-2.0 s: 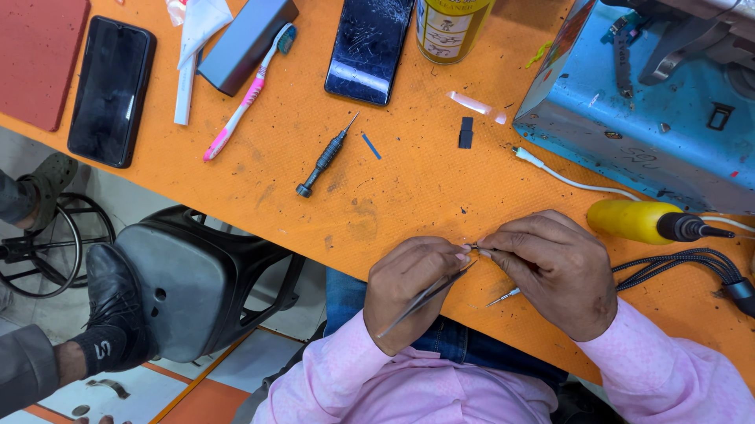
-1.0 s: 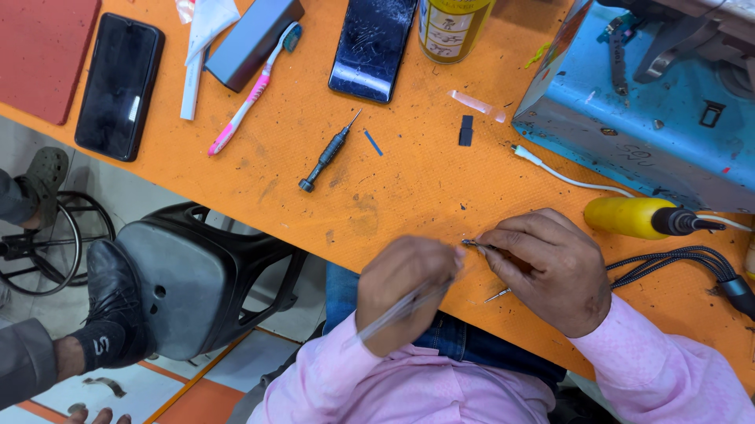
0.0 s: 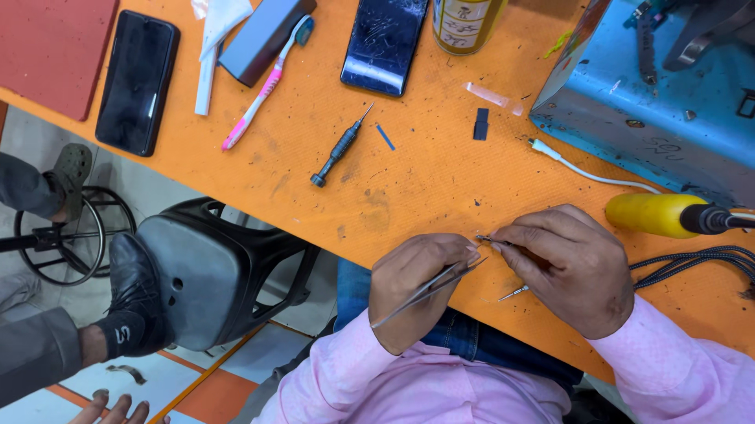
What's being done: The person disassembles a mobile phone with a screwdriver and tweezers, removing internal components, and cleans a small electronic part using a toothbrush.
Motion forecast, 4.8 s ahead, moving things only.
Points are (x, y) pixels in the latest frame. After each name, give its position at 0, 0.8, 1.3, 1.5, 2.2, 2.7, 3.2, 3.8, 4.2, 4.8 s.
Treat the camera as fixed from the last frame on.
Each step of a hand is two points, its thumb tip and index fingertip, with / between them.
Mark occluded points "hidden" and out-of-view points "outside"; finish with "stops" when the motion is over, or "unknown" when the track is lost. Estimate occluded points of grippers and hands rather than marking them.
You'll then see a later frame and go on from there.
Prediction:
metal tweezers: (425, 292) (443, 289) (430, 289) (433, 289) (435, 281) (435, 294) (449, 301) (439, 298) (445, 298) (432, 298)
left hand: (470, 267)/(465, 256) (474, 257)/(468, 251) (477, 264)/(470, 255) (476, 263)/(470, 253) (477, 274)/(479, 261) (473, 272)/(474, 259) (481, 273)/(485, 257) (476, 269)/(477, 255) (477, 269)/(478, 257) (474, 266)/(466, 259)

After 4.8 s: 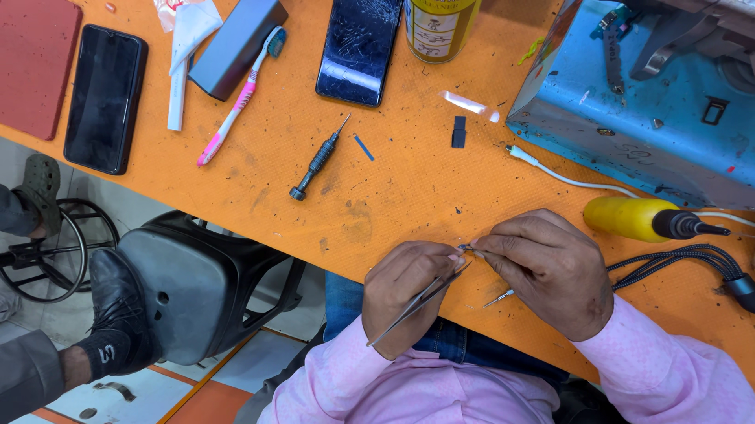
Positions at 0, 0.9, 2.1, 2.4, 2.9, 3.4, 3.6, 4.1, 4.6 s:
metal tweezers: (418, 303) (427, 302) (425, 298) (428, 301) (418, 305) (433, 299) (423, 290) (419, 296) (418, 272)
left hand: (458, 268)/(450, 262) (461, 269)/(459, 257) (464, 269)/(459, 259) (465, 282)/(466, 269) (456, 274)/(457, 258) (462, 271)/(461, 258) (462, 270)/(457, 259) (459, 266)/(455, 257) (451, 264)/(447, 259)

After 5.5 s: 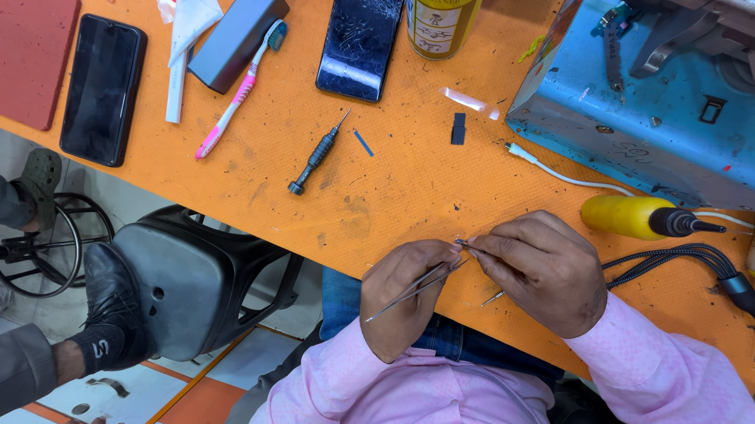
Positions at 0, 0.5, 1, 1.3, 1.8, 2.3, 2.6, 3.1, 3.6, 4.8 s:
metal tweezers: (413, 291) (450, 321) (398, 281) (391, 285) (375, 277) (379, 272) (385, 283) (411, 301) (428, 296) (431, 272)
left hand: (449, 266)/(446, 255) (455, 283)/(462, 262) (435, 261)/(438, 249) (428, 256)/(427, 245) (420, 252)/(415, 242) (429, 256)/(418, 244) (432, 265)/(428, 252) (449, 274)/(450, 260) (448, 276)/(458, 255) (461, 262)/(466, 249)
right hand: (476, 256)/(479, 240) (480, 261)/(479, 242) (476, 258)/(479, 246) (481, 265)/(481, 250) (502, 275)/(461, 239) (482, 254)/(483, 235) (490, 252)/(491, 235) (479, 254)/(486, 240) stops

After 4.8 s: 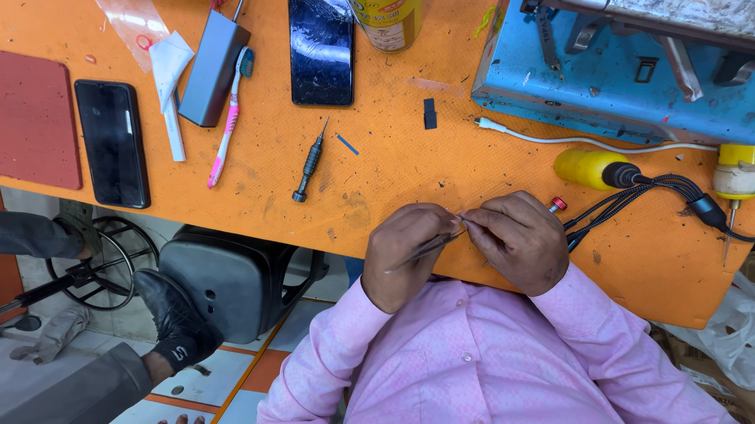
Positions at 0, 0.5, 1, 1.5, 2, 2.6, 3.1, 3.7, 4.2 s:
metal tweezers: (425, 251) (412, 251) (453, 269) (412, 239) (426, 259) (427, 254) (422, 254) (462, 268) (399, 260)
small circuit board: (462, 218) (460, 218) (464, 217) (464, 218) (460, 218) (462, 217) (460, 217) (451, 217) (444, 216)
left hand: (449, 236)/(450, 226) (442, 234)/(441, 226) (453, 250)/(464, 230) (449, 231)/(450, 219) (447, 240)/(449, 227) (450, 238)/(452, 228) (446, 238)/(448, 227) (455, 246)/(465, 234) (433, 242)/(432, 234)

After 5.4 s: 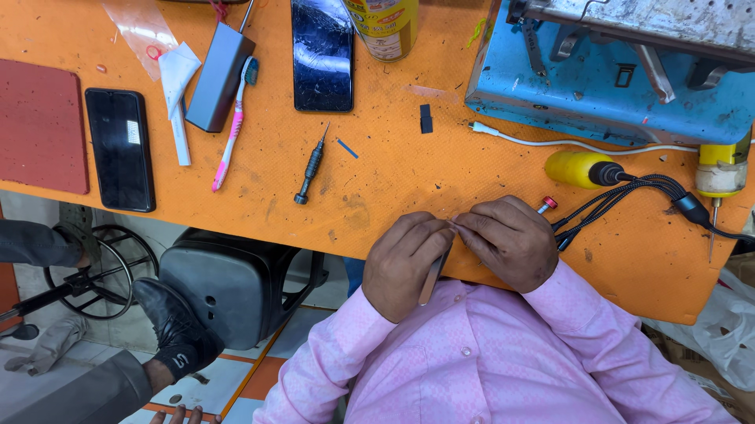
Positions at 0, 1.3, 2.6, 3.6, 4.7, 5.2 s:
metal tweezers: (433, 272) (381, 253) (411, 271) (418, 267) (414, 270) (412, 276)
small circuit board: (453, 223) (433, 227) stops
left hand: (442, 252)/(450, 229) (422, 248)/(417, 240) (419, 252)/(420, 237) (425, 250)/(430, 236) stops
right hand: (459, 230)/(460, 218) (452, 229)/(453, 213) (444, 235)/(443, 223) stops

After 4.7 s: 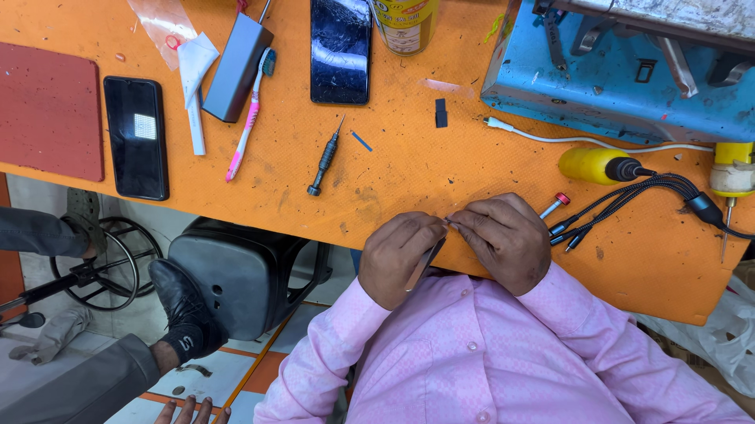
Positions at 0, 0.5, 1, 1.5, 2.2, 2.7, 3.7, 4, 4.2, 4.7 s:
metal tweezers: (425, 261) (423, 267) (433, 265) (422, 256) (413, 251) (438, 258) (404, 246) (403, 252) (406, 253) (425, 261)

